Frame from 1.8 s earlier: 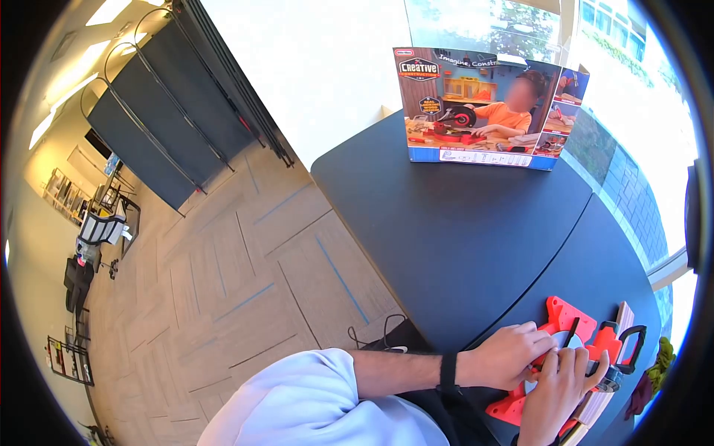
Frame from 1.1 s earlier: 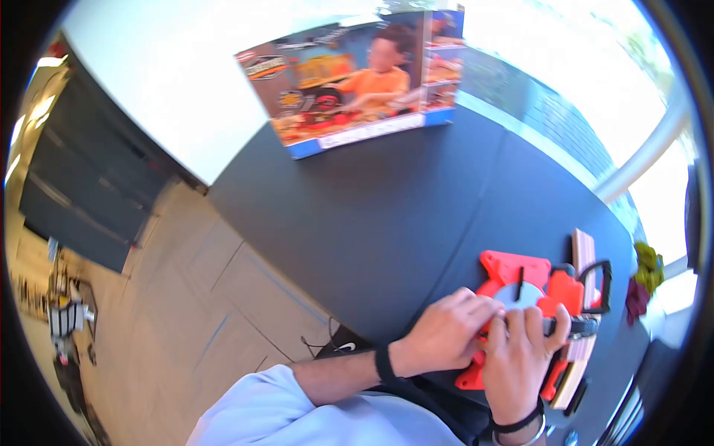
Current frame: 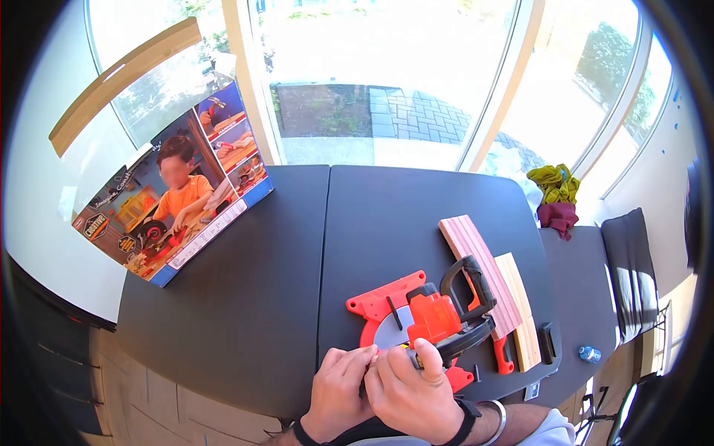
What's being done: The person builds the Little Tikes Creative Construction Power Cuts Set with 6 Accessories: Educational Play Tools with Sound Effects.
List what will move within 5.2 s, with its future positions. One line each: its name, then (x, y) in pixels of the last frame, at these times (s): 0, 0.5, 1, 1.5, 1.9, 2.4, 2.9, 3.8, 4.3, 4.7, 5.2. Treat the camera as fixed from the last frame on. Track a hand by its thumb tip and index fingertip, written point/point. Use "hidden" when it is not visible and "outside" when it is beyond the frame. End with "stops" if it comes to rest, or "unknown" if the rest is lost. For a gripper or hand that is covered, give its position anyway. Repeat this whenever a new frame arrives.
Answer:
red toy miter saw: (413, 323) (414, 322) (423, 330) (372, 317) (366, 310) (342, 324) (338, 322) (350, 339) (340, 322) (340, 322) (334, 327)
light yellow toy wood plank: (520, 312) (520, 312) (520, 312) (520, 312) (520, 312) (520, 312) (519, 306) (458, 381) (368, 371) (339, 350) (313, 367)
left hand: (384, 376)/(377, 347) (384, 376)/(376, 345) (370, 370)/(377, 344) (350, 366)/(321, 331) (375, 376)/(331, 334) (302, 384)/(304, 327) (301, 378)/(300, 322) (336, 415)/(320, 356) (317, 388)/(302, 350) (307, 372)/(299, 333) (312, 383)/(301, 354)
right hand: (386, 369)/(389, 365) (387, 368)/(386, 363) (387, 403)/(385, 397) (491, 369)/(502, 364) (503, 356)/(516, 341) (497, 350)/(525, 323) (511, 350)/(532, 330) (513, 377)/(511, 355) (421, 368)/(429, 340) (364, 388)/(383, 342) (378, 347)/(390, 359)

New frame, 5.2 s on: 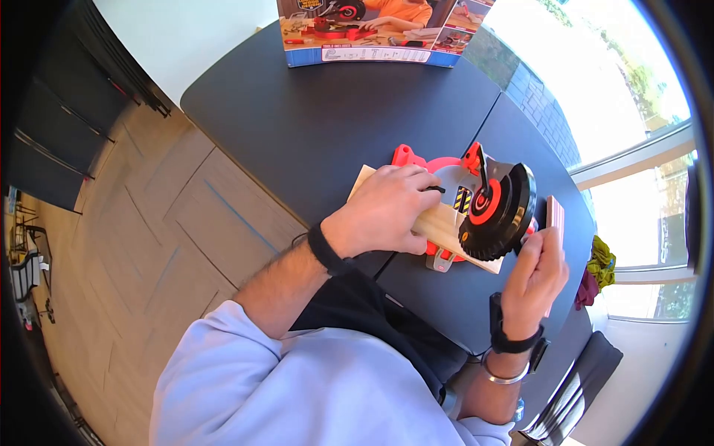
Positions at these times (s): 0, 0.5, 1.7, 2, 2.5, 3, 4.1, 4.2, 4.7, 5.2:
light yellow toy wood plank: (435, 222) (429, 219) (426, 231) (429, 233) (431, 234) (429, 233) (400, 262) stops
left hand: (418, 237)/(431, 204) (420, 239)/(434, 204) (430, 249)/(438, 214) (429, 249)/(439, 213) (429, 248)/(439, 213) (430, 250)/(438, 219) (398, 267)/(426, 249) (399, 266)/(426, 249) stops
right hand: (534, 233)/(530, 250) (525, 240)/(519, 251) (449, 265)/(520, 226) (460, 252)/(531, 220) (466, 254)/(517, 236) (463, 255)/(515, 232) (445, 275)/(509, 233) (446, 275)/(510, 231) (532, 210)/(570, 163) (484, 266)/(529, 218)

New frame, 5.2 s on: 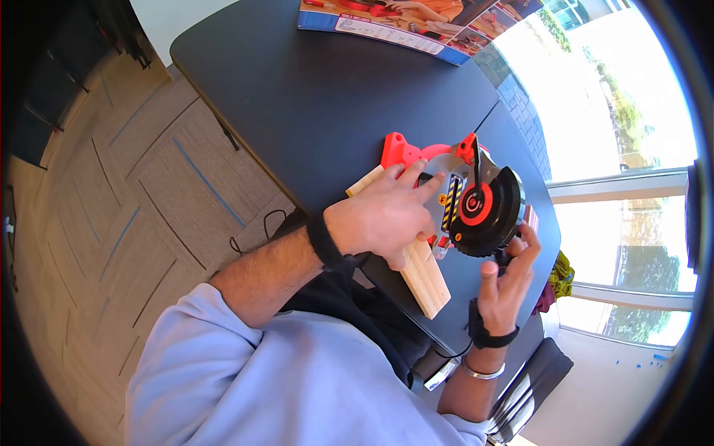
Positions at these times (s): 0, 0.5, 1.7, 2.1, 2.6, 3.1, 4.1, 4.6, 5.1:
light yellow toy wood plank: (411, 251) (412, 252) (439, 202) (443, 204) (454, 206) (424, 194) (434, 198) (428, 200) (429, 202)
pink toy wood plank: (532, 223) (532, 223) (532, 223) (532, 223) (532, 223) (532, 281) (527, 251) stops
gray toy nail: (470, 323) (470, 323) (470, 323) (470, 323) (470, 323) (470, 323) (472, 316) (476, 243) (473, 233)
left hand: (391, 254)/(416, 236) (389, 252)/(413, 235) (431, 221)/(438, 187) (429, 218)/(445, 187) (417, 208)/(443, 180) (391, 191)/(415, 166) (416, 215)/(429, 180) (419, 211)/(433, 173) (419, 221)/(430, 179)
right hand: (484, 259)/(519, 221) (546, 228)/(570, 186) (542, 230)/(557, 193) (544, 240)/(580, 218) (527, 328)/(536, 331) (500, 317)/(513, 320) (468, 320)/(476, 324) (484, 257)/(486, 251) (479, 246)/(479, 240)

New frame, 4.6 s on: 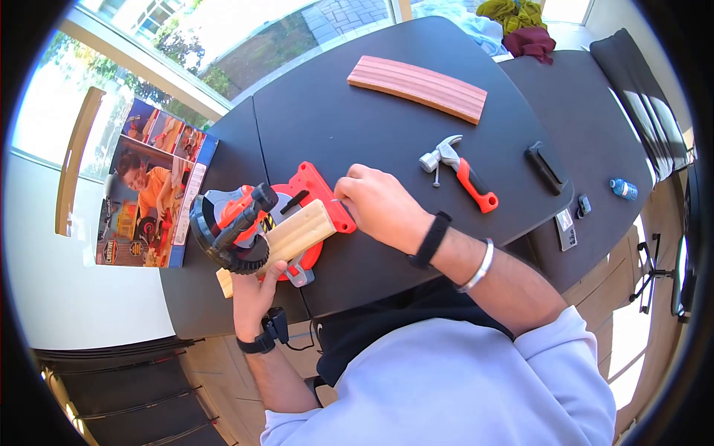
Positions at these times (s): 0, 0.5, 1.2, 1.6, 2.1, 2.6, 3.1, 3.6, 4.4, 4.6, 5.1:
toy hammer with red and black handle: (463, 173) (463, 173) (463, 173) (463, 173) (465, 176) (507, 148) (386, 198) (403, 198) (378, 205) (378, 203) (416, 181)
left hand: (282, 259)/(260, 233) (290, 262)/(264, 237) (289, 259)/(265, 236) (290, 259)/(265, 232) (293, 259)/(269, 235) (308, 273)/(269, 238) (327, 271)/(299, 225) (325, 269)/(299, 226) (327, 274)/(301, 225) (328, 274)/(301, 225) (326, 278)/(293, 229)
right hand: (350, 199)/(345, 194) (338, 201)/(330, 200) (334, 197)/(326, 190) (380, 198)/(381, 175) (467, 215)/(480, 176) (522, 185)/(514, 154) (392, 204)/(386, 200) (393, 212)/(403, 195) (379, 236)/(381, 196) (381, 236)/(381, 199) (441, 211)/(419, 170)

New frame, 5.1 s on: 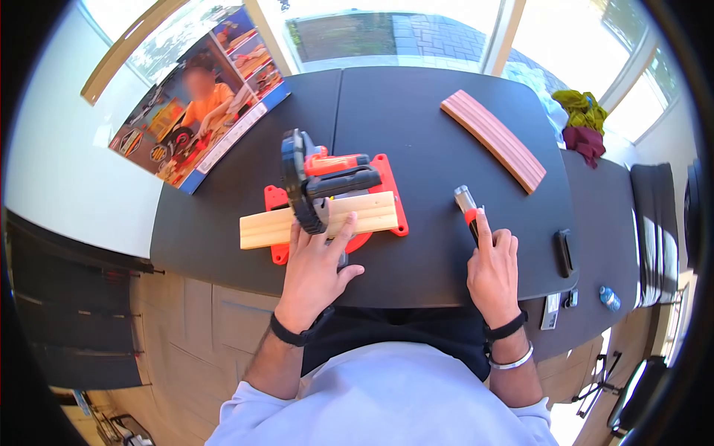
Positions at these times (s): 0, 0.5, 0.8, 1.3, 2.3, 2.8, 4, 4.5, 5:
light yellow toy wood plank: (321, 220) (318, 224) (322, 221) (327, 221) (334, 221) (333, 222) (338, 219) stops
toy hammer with red and black handle: (472, 219) (452, 224) (451, 225) (453, 230) (453, 230) (450, 228) (454, 222) (454, 225) (448, 224)
gray toy nail: (483, 219) (483, 219) (483, 219) (480, 216) (418, 223) (428, 210) stops
left hand: (359, 270)/(355, 211) (342, 269)/(333, 223) (313, 257)/(301, 220) (335, 265)/(335, 221) (335, 262)/(334, 219) (338, 261)/(334, 221) (348, 264)/(346, 218) (349, 265)/(346, 217) (357, 272)/(348, 217)
right hand: (483, 251)/(483, 211) (468, 254)/(459, 221) (460, 258)/(457, 225) (481, 223)/(490, 222) (417, 225)/(418, 225) (452, 252)/(471, 229) (475, 232)/(465, 215) (473, 234)/(463, 218) (466, 235)/(457, 218)

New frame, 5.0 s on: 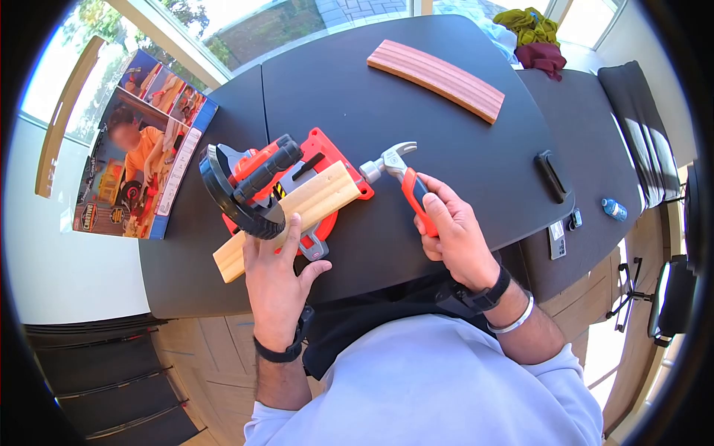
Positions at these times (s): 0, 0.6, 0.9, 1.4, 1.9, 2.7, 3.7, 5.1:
toy hammer with red and black handle: (411, 183) (409, 188) (375, 216) (473, 164) (462, 165) (451, 170) stops
left hand: (326, 265)/(296, 213) (336, 273)/(295, 212) (340, 270)/(302, 209) (325, 261)/(301, 212) (293, 277)/(263, 249) (301, 345)/(273, 321) (383, 335)/(380, 313) (385, 332)/(380, 311)
right hand: (426, 192)/(414, 175) (420, 201)/(412, 180) (400, 219)/(383, 206) (481, 191)/(479, 154) (480, 197)/(466, 163) (454, 234)/(462, 194) (406, 311)/(404, 303) (550, 178)/(567, 161)

